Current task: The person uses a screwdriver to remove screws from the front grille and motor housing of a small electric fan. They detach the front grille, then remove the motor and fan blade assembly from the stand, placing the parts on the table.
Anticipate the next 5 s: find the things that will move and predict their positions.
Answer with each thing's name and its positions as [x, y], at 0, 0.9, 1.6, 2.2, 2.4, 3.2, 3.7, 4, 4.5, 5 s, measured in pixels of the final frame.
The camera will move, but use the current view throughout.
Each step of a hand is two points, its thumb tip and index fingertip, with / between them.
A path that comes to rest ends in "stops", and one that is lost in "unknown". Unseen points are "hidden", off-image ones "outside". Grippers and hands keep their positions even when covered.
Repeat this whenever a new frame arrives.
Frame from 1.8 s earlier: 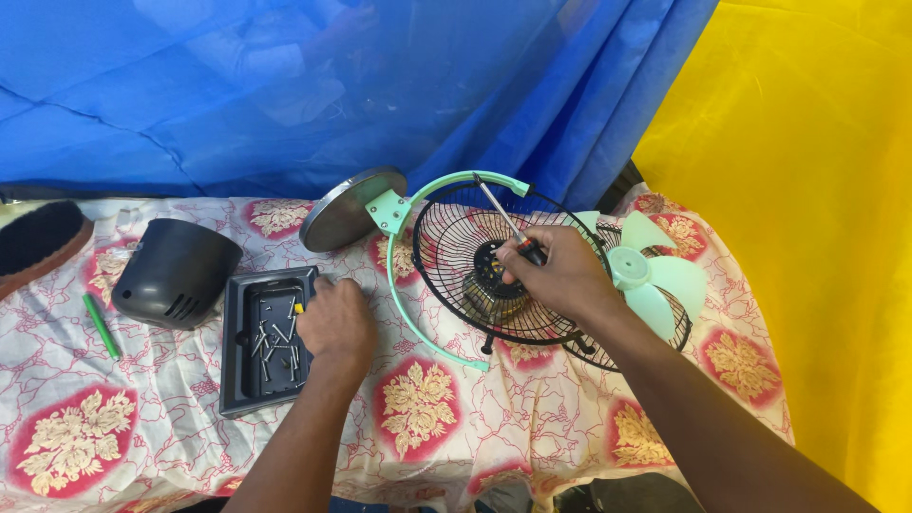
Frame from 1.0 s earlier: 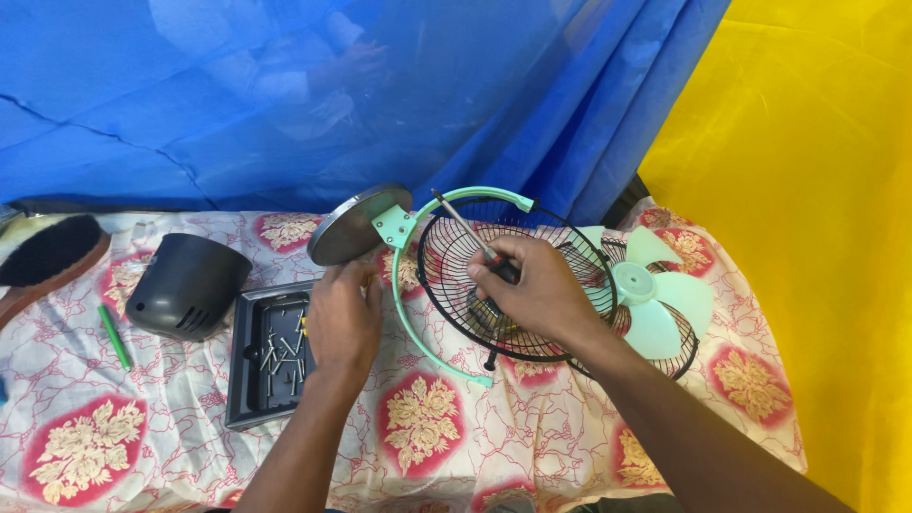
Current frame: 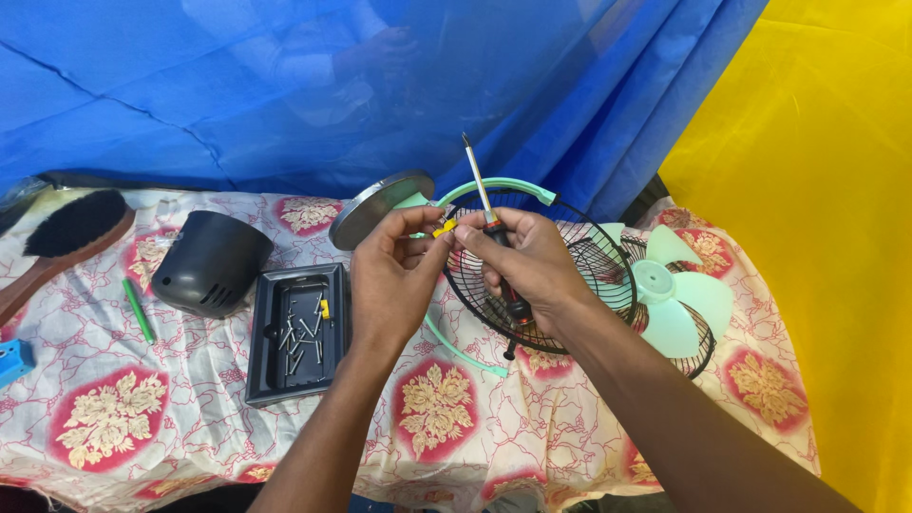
screwdriver with black and red handle: [493, 224] [497, 228] [513, 218] [510, 225] [484, 233] [403, 234] [450, 225] [457, 222] [392, 263] [399, 248]
small yellow plastic clip: [445, 228] [457, 228] [463, 223] [426, 212] [376, 226] [351, 229] [418, 222] [382, 219] [345, 261] [332, 283]
left hand: [450, 236]/[440, 214] [454, 242]/[448, 221] [454, 237]/[452, 212] [419, 218]/[430, 213] [368, 227]/[374, 230] [344, 240]/[352, 236] [406, 231]/[411, 225] [375, 225]/[380, 223] [338, 265]/[333, 262] [319, 280]/[320, 286]
right hand: [463, 232]/[461, 228] [465, 230]/[467, 241] [474, 231]/[479, 225] [471, 244]/[480, 236] [454, 260]/[464, 255] [383, 260]/[389, 254] [423, 241]/[425, 241] [427, 243]/[435, 244] [384, 285]/[394, 276] [386, 269]/[398, 262]

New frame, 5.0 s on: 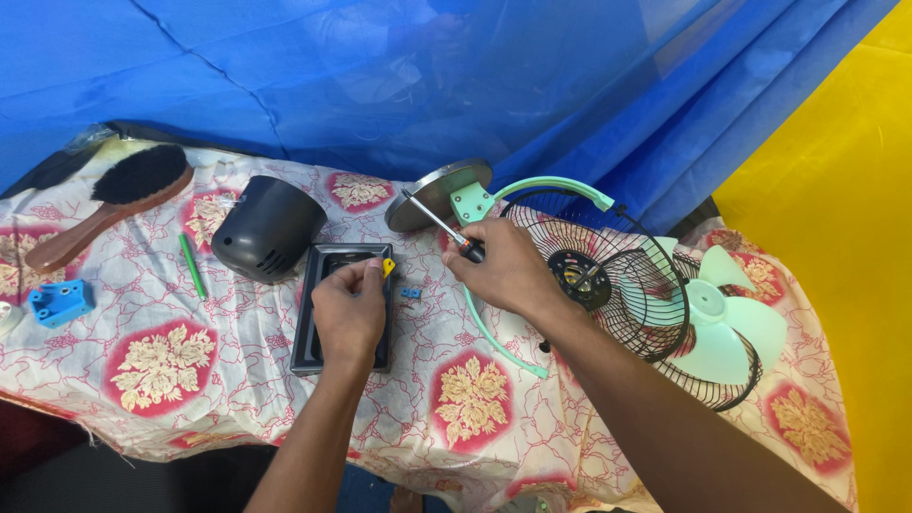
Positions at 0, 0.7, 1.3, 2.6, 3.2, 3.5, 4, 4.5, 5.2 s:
screwdriver with black and red handle: [460, 239] [471, 244] [494, 243] [638, 287] [619, 290] [619, 296] [654, 300] [707, 283] [708, 261]
black wire fan grille with perforated hub: [580, 278] [580, 278] [580, 278] [568, 279] [559, 279] [560, 279] [566, 276] [571, 280] [582, 279]
small yellow plastic clip: [388, 266] [361, 296] [361, 289] [412, 296] stops
left hand: [376, 261]/[374, 267] [337, 278]/[335, 271] [359, 299]/[354, 286] [532, 278]/[536, 291] [500, 249]/[514, 276] [512, 257]/[512, 277] [500, 278]/[515, 283] [499, 268]/[521, 286] [494, 247]/[523, 267]
right hand: [446, 258]/[456, 253] [452, 263]/[465, 260] [474, 260]/[482, 256] [627, 307]/[634, 290] [613, 309]/[621, 287] [616, 316]/[622, 296] [657, 325]/[650, 293] [719, 301]/[714, 276] [690, 282]/[716, 288]

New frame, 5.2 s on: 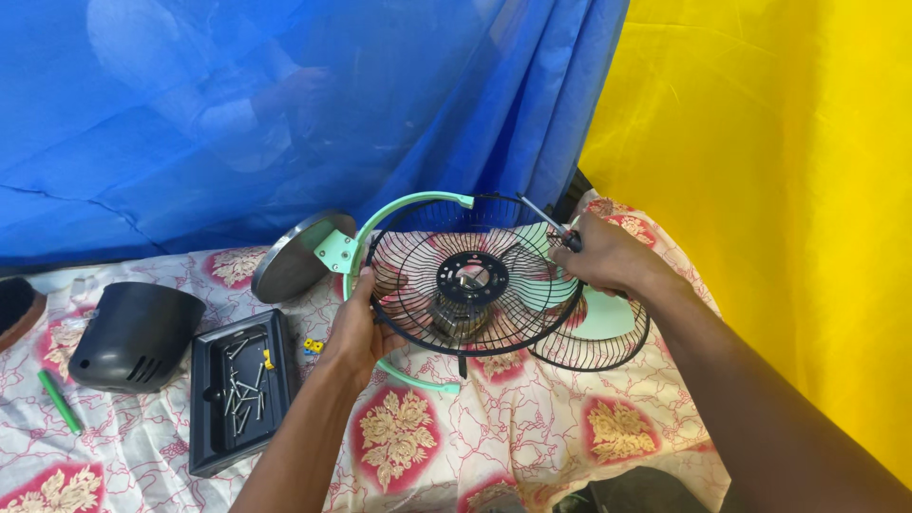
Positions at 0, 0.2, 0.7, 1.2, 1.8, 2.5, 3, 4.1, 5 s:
screwdriver with black and red handle: [561, 232] [573, 236] [625, 210] [659, 225] [822, 113] [705, 254] [677, 287] [474, 236] [450, 197]
black wire fan grille with perforated hub: [472, 276] [476, 278] [505, 252] [539, 248] [609, 164] [597, 219] [591, 256] [560, 279] [560, 279]
mint green fan stand with round metal base: [338, 252] [338, 252] [338, 252] [338, 252] [338, 252] [338, 252] [338, 252] [360, 231] [365, 191]
left hand: [368, 271]/[404, 282] [371, 267]/[408, 276] [404, 242]/[435, 257] [434, 234]/[466, 256] [464, 196]/[486, 226] [561, 271]/[514, 256] [553, 305]/[530, 316] [376, 253]/[357, 257] [352, 219]/[375, 231]
right hand: [551, 255]/[576, 254] [561, 259]/[583, 243] [594, 231]/[591, 216] [626, 281]/[632, 267] [776, 107]/[759, 141] [688, 234]/[690, 255] [649, 270]/[666, 310] [469, 255]/[477, 242] [420, 217]/[434, 217]

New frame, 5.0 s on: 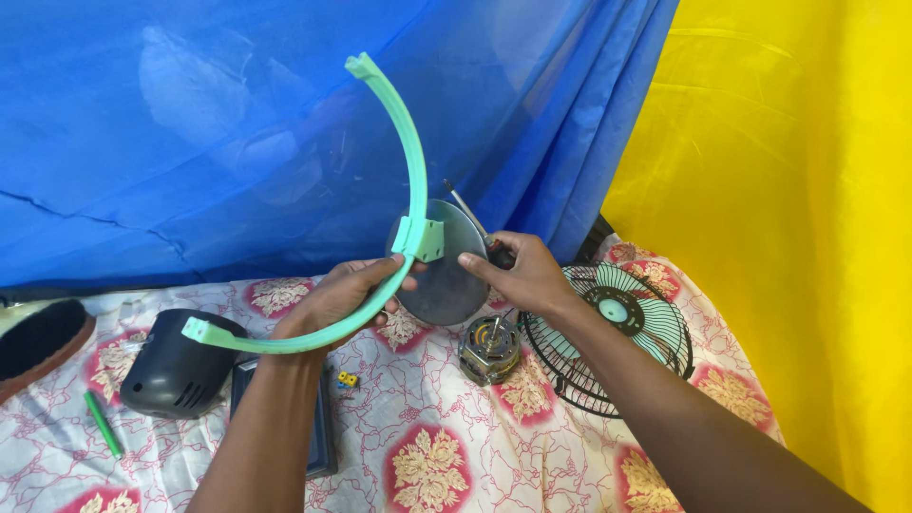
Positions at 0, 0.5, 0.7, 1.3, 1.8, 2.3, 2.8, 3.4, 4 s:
screwdriver with black and red handle: [490, 241] [493, 251] [481, 257] [485, 270] [486, 273] [483, 280] [477, 283] [480, 276] [482, 273]
mint green fan stand with round metal base: [419, 238] [422, 256] [419, 258] [412, 267] [416, 267] [407, 264] [399, 260] stops
left hand: [396, 260]/[416, 272] [442, 259]/[425, 249] [436, 259]/[426, 255] [427, 274]/[413, 246] [432, 274]/[417, 246] [427, 276]/[407, 245] [421, 271]/[399, 240] stops
right hand: [463, 260]/[473, 259] [458, 262]/[466, 275] [459, 274]/[466, 280] [498, 277]/[491, 279] [498, 273]/[490, 281] [503, 271]/[493, 286] [479, 301]/[482, 282] [482, 292]/[505, 283] [482, 288]/[511, 275]

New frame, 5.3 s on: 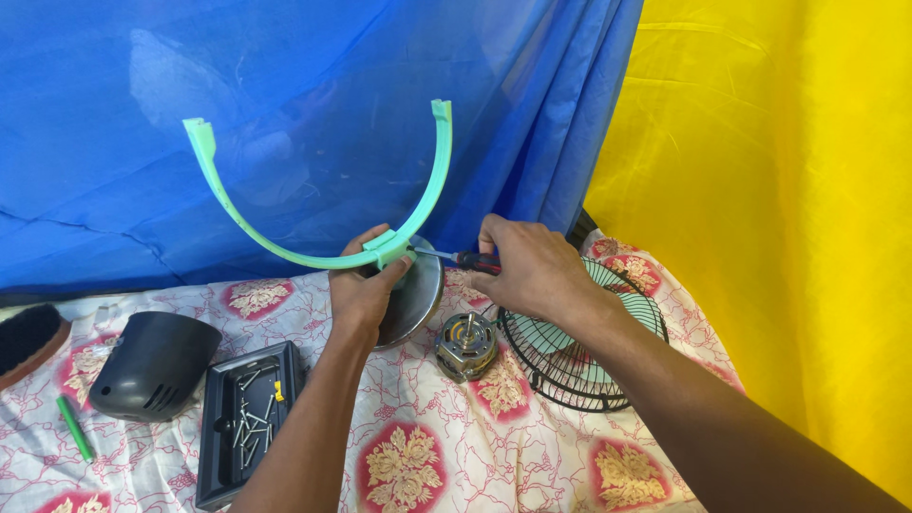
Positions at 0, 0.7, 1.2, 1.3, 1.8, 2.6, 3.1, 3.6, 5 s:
right hand: [462, 276]/[495, 258] [467, 272]/[492, 259] [468, 267]/[495, 261] [471, 276]/[492, 251] [482, 271]/[491, 248] [464, 249]/[488, 240] [464, 248]/[487, 243] [461, 250]/[486, 247] [461, 276]/[484, 257]

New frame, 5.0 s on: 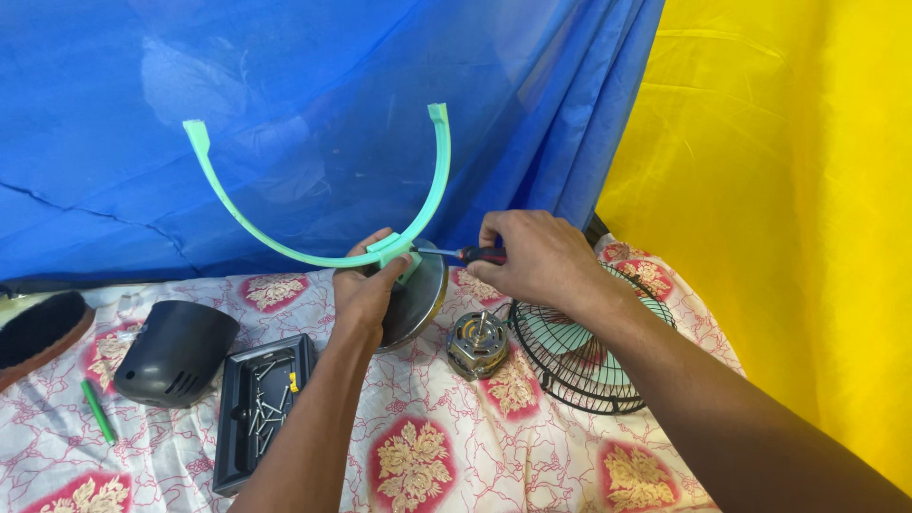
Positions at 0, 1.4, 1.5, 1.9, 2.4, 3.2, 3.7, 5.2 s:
mint green fan stand with round metal base: [392, 251] [396, 247] [397, 247] [397, 246] [398, 244] [391, 238] [395, 236] [407, 232]
left hand: [408, 258]/[390, 230] [411, 254]/[393, 228] [413, 255]/[394, 228] [412, 254]/[395, 226] [413, 253]/[396, 225] [406, 250]/[387, 219] [410, 249]/[391, 218] [402, 234]/[386, 221]
right hand: [473, 269]/[496, 251] [473, 266]/[495, 244] [472, 270]/[497, 248] [472, 261]/[495, 244] [475, 265]/[496, 241] [467, 267]/[491, 275] [471, 267]/[495, 275] [464, 257]/[485, 269]

